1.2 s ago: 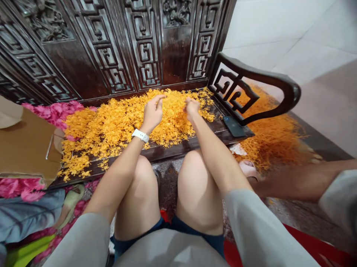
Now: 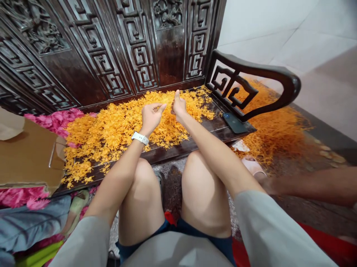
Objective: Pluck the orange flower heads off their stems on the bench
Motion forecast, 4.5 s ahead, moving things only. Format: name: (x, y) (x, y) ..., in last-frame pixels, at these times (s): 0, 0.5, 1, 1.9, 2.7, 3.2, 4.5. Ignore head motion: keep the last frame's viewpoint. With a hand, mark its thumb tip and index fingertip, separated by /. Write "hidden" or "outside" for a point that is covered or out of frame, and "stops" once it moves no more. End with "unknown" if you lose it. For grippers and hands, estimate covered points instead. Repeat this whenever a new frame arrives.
left hand: (170, 103)/(168, 108) (158, 97)/(158, 106) (166, 104)/(163, 111) (160, 106)/(160, 111) (163, 106)/(164, 110) (148, 90)/(151, 96) (133, 86)/(148, 98)

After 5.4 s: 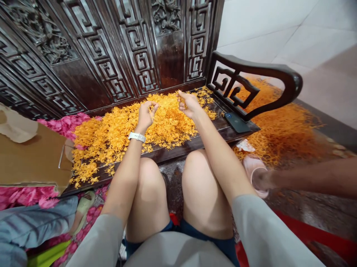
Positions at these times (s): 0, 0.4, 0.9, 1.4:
branched orange flower stem: (152, 111) (145, 110) (148, 104) (140, 91)
left hand: (158, 105)/(159, 109) (144, 111)/(150, 109) (149, 107)/(154, 105) (135, 105)/(138, 106)
right hand: (176, 85)/(178, 96) (171, 85)/(175, 97) (189, 88)/(189, 97) (192, 94)/(192, 94)

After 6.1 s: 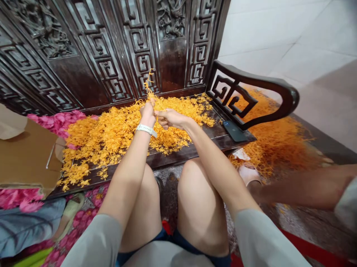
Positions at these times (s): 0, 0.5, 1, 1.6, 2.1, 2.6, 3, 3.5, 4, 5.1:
branched orange flower stem: (150, 87) (120, 100) (145, 92) (172, 102) (155, 106) (143, 81) (153, 101) (85, 98) (154, 101) (218, 75)
left hand: (152, 99)/(152, 100) (130, 103)/(132, 102) (152, 98)/(151, 101) (169, 112)/(165, 115) (156, 108)/(153, 111) (147, 99)/(146, 99) (156, 105)/(155, 109) (101, 96)/(111, 91) (158, 111)/(161, 106) (148, 121)/(146, 121)
right hand: (151, 113)/(164, 119) (145, 142)/(162, 140) (183, 112)/(177, 109) (165, 101)/(163, 106) (165, 114)/(167, 116) (167, 117)/(169, 112) (160, 103)/(161, 100) (166, 124)/(168, 127) (157, 101)/(157, 106) (183, 101)/(179, 103)

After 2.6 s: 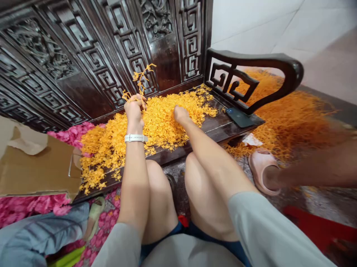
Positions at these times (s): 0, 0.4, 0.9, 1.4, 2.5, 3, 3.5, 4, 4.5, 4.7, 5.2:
branched orange flower stem: (140, 84) (152, 101) (92, 108) (153, 100) (212, 64) (207, 87) (204, 101) (191, 70) hidden hidden hidden
left hand: (146, 99)/(145, 100) (155, 104)/(155, 108) (104, 104)/(112, 98) (158, 109)/(160, 104) (151, 121)/(149, 121) (160, 134)/(158, 132) (165, 130)/(165, 128) (170, 133)/(170, 131) (160, 135)/(161, 130) (148, 136)/(149, 134) (132, 134)/(135, 131)
right hand: (169, 114)/(170, 110) (159, 101)/(160, 99) (168, 121)/(170, 124) (155, 100)/(156, 105) (181, 96)/(178, 99) unknown

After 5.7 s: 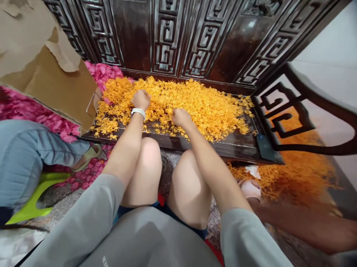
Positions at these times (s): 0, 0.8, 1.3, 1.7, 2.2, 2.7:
small orange flower stem: hidden (186, 96) (186, 96) (188, 85) (190, 88) (191, 93)
right hand: (173, 117)/(172, 116) (186, 95)/(183, 95) (185, 91)/(186, 91) (192, 88)/(188, 88) (195, 88)/(195, 90) (200, 86)/(200, 89)

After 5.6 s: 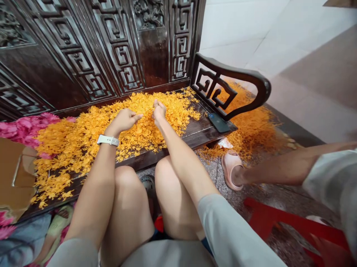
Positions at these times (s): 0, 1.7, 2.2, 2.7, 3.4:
small orange flower stem: (147, 113) hidden (123, 103) (125, 102) (127, 100)
right hand: (155, 94)/(155, 106) (150, 81)/(147, 77) (145, 98)/(147, 106) (149, 89)/(151, 93) (128, 109)/(134, 107)

